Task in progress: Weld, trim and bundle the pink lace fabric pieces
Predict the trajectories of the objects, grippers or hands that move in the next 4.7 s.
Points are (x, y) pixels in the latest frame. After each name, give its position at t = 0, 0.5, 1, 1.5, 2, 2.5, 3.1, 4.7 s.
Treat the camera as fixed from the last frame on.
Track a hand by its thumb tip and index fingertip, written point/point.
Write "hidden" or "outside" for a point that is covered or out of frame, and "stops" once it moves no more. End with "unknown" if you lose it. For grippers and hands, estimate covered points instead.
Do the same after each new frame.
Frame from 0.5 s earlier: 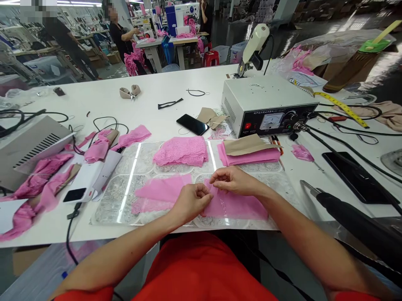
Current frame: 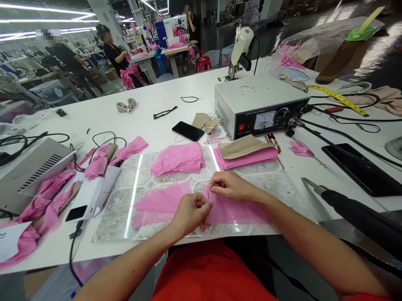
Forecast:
sheer pink fabric piece: (234, 209) (234, 209) (233, 208) (233, 205) (235, 201) (235, 200) (242, 199) (239, 205)
black ultrasonic welding handpiece: (366, 220) (366, 220) (366, 220) (366, 220) (366, 220) (366, 220) (366, 220) outside
left hand: (213, 204)/(207, 211) (215, 203)/(207, 208) (216, 203)/(209, 209) (215, 201)/(207, 210) (214, 209)/(220, 201) (218, 213)/(222, 198) (227, 207)/(237, 199) (256, 207)/(272, 201)
right hand: (212, 190)/(212, 193) (214, 190)/(210, 194) (213, 187)/(212, 190) (216, 181)/(211, 179) (270, 200)/(274, 208) (270, 198)/(273, 204) (280, 198)/(278, 197) (348, 216)/outside

